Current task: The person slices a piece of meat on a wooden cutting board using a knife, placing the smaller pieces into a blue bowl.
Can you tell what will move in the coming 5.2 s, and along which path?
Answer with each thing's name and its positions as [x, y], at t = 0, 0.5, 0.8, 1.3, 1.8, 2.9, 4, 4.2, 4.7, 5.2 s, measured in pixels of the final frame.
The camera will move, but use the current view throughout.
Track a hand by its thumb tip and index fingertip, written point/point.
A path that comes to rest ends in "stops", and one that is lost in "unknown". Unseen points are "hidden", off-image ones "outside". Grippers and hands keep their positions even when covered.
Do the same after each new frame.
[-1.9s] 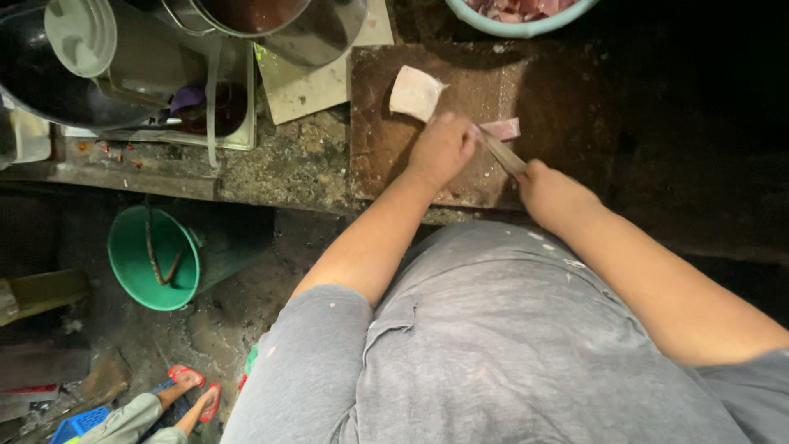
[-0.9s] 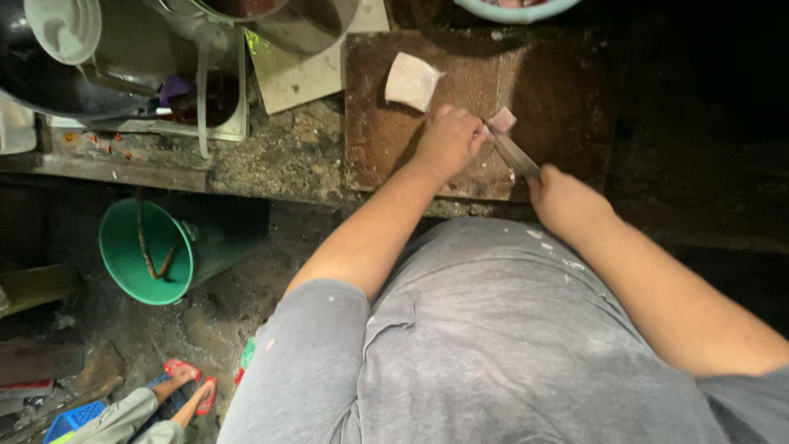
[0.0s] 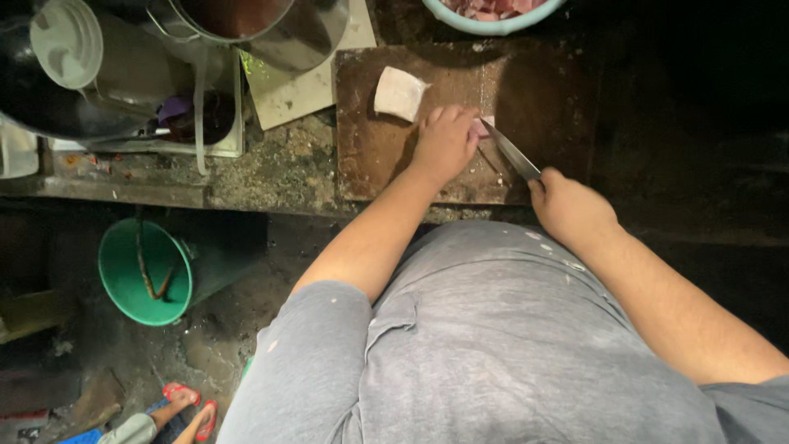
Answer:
kitchen knife with blue handle: [520, 162] [511, 161] [489, 143] [522, 179] [522, 170] [534, 173] [527, 181] stops
pink strip of raw meat: [482, 127] [480, 130] [482, 130] [482, 130] [484, 131] [482, 135] [476, 130] [457, 137] [469, 135] [481, 133]
left hand: [475, 135]/[476, 111] [474, 140]/[468, 135] [473, 140]/[469, 137] [460, 130]/[474, 110] [476, 142]/[474, 139] [486, 144]/[475, 132] [466, 126]/[472, 105] [429, 127]/[434, 107] [492, 133]/[499, 122] [473, 139]/[481, 133]
right hand: [533, 185]/[548, 194] [525, 182]/[540, 189] [502, 158]/[513, 162] [538, 198]/[551, 203] [535, 193]/[550, 200] [543, 194]/[559, 201] [539, 202]/[552, 206] stops

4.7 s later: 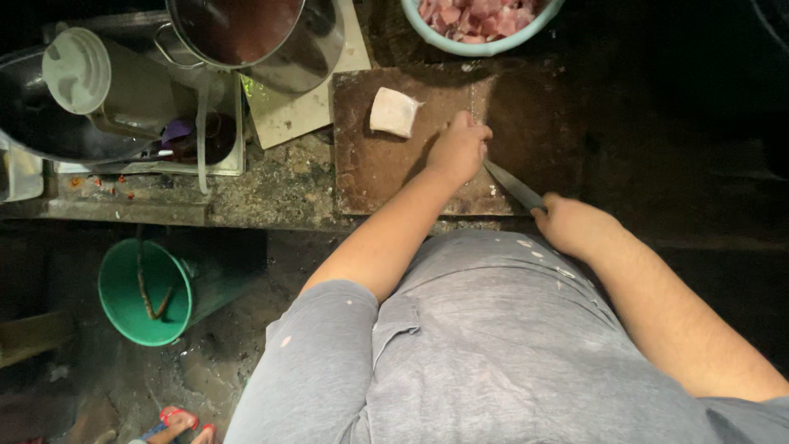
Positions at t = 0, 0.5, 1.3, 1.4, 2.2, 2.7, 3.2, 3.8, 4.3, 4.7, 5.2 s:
kitchen knife with blue handle: [523, 194] [519, 192] [521, 194] [521, 192] [528, 189] [530, 195] [527, 196] [529, 179] [484, 162] [480, 161] [485, 172]
pink strip of raw meat: [462, 147] [473, 145] [483, 149] [476, 146] [467, 154] [475, 5] hidden hidden hidden hidden hidden
white-skinned block of pork: [393, 112] [393, 112] [393, 112] [393, 112] [393, 112] [393, 112] [403, 111] [463, 146] stops
left hand: [484, 146]/[491, 135] [466, 152]/[473, 146] [480, 153]/[487, 152] [472, 149]/[478, 148] [460, 158]/[468, 157] [473, 21]/outside [418, 125]/[388, 81] [467, 173]/[458, 137] stops
right hand: [534, 212]/[549, 214] [532, 213]/[547, 214] [535, 212]/[549, 215] [535, 212]/[549, 215] [544, 210]/[556, 211] [541, 212]/[552, 212] [542, 213]/[555, 214] [538, 202]/[553, 206] [504, 186]/[514, 183] [499, 182]/[507, 178] [513, 190]/[515, 189]

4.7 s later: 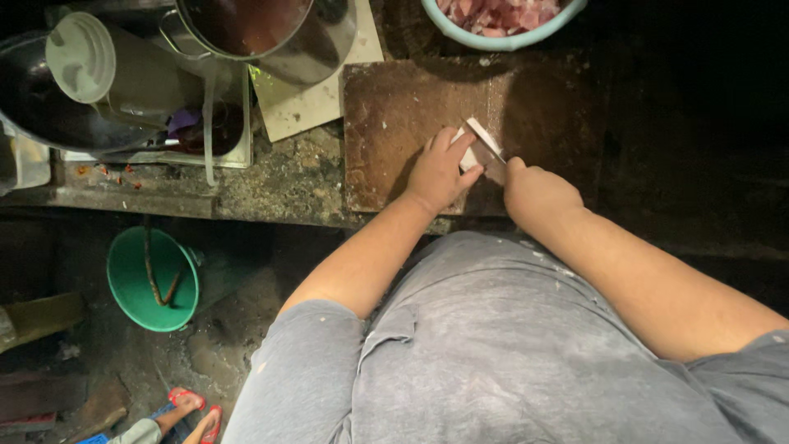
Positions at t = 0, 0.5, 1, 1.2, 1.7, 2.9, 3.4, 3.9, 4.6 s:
kitchen knife with blue handle: [493, 160] [498, 173] [498, 172] [488, 155] [503, 161] [551, 165] [498, 161] [516, 174] [495, 173]
left hand: [479, 169]/[472, 135] [479, 168]/[471, 138] [478, 171]/[471, 139] [476, 171]/[472, 139] [478, 169]/[468, 136] [473, 103]/[470, 93] [484, 174]/[460, 126] [482, 172]/[456, 127] [476, 173]/[460, 135]
right hand: [512, 183]/[520, 179] [527, 192]/[528, 190] [523, 189]/[525, 185] [509, 176]/[515, 172] [524, 192]/[529, 194] [557, 198]/[570, 188] [509, 180]/[528, 183] [528, 196]/[545, 200] [508, 193]/[529, 192]

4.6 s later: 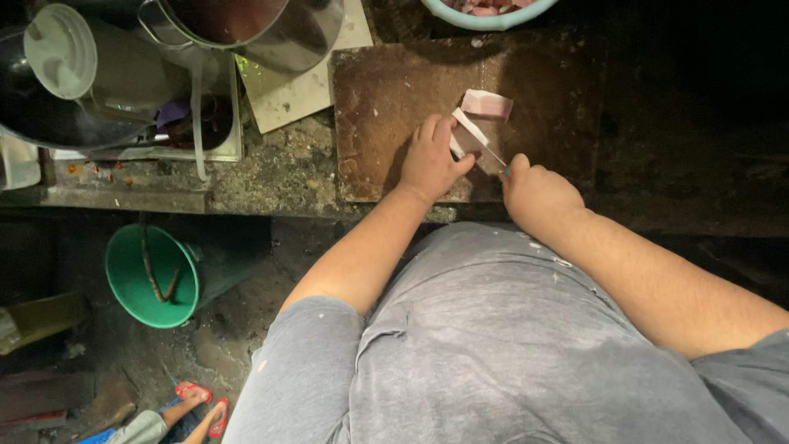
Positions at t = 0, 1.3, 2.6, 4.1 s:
kitchen knife with blue handle: [491, 158] [459, 131] [486, 146] [471, 153]
thin white pork slice: hidden hidden [468, 129] [454, 111]
right hand: [504, 179]/[525, 177] [492, 155]/[498, 145] [503, 172]/[515, 168] [497, 178]/[502, 174]

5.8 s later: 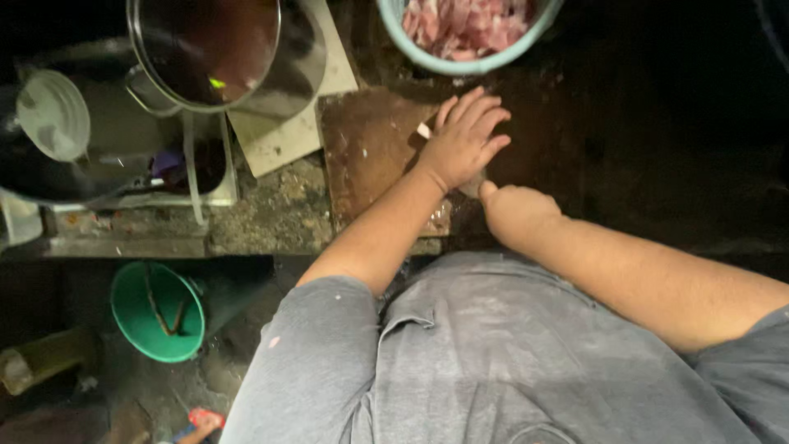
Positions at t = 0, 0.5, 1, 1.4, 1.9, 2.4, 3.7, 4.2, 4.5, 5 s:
kitchen knife with blue handle: [472, 185] [471, 181] [450, 174] [454, 173] [452, 174] [445, 163] [445, 163] [463, 171] [476, 183] [462, 181]
left hand: [506, 140]/[505, 113] [463, 128]/[455, 112] [445, 184]/[427, 162] [453, 186]/[427, 160] [450, 183]/[428, 158] [447, 177]/[428, 154] [450, 176]/[432, 151] [449, 176]/[424, 152] stops
right hand: [500, 206]/[500, 202] [492, 206]/[492, 204] [476, 189]/[477, 185] [485, 194]/[485, 192] [482, 206]/[480, 193] [471, 187]/[470, 182] [465, 182]/[479, 179] [479, 195]/[494, 193] [488, 203]/[511, 202] [484, 206]/[493, 199]

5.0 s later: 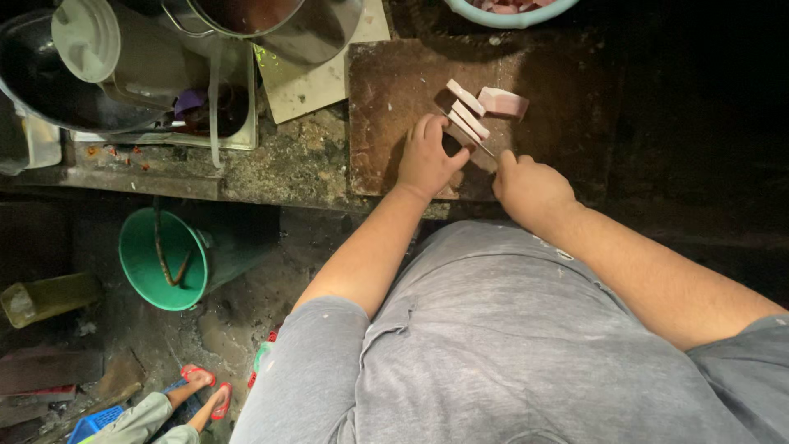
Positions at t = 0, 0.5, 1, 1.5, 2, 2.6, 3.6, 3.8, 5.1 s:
kitchen knife with blue handle: [482, 152] [475, 157] [464, 138] [471, 151] [492, 161] [490, 157] [469, 137] [468, 146] [464, 132]
white-skinned block of pork: [462, 130] [462, 135] [462, 128] [471, 140] [477, 143] [477, 140] [466, 137] [464, 145] [452, 126]
left hand: [468, 151]/[444, 121] [468, 156]/[444, 123] [463, 151]/[443, 117] [463, 133]/[470, 127] [461, 141]/[472, 134] [465, 140]/[472, 135] [456, 139]/[467, 134] [459, 140]/[473, 123] [439, 120]/[427, 111]
right hand: [503, 180]/[514, 173] [495, 184]/[506, 175] [488, 169]/[491, 159] [496, 168]/[497, 160] [526, 181]/[525, 175] [521, 175]/[522, 172] [487, 156]/[483, 151] [489, 164]/[486, 159] [488, 159]/[489, 151]

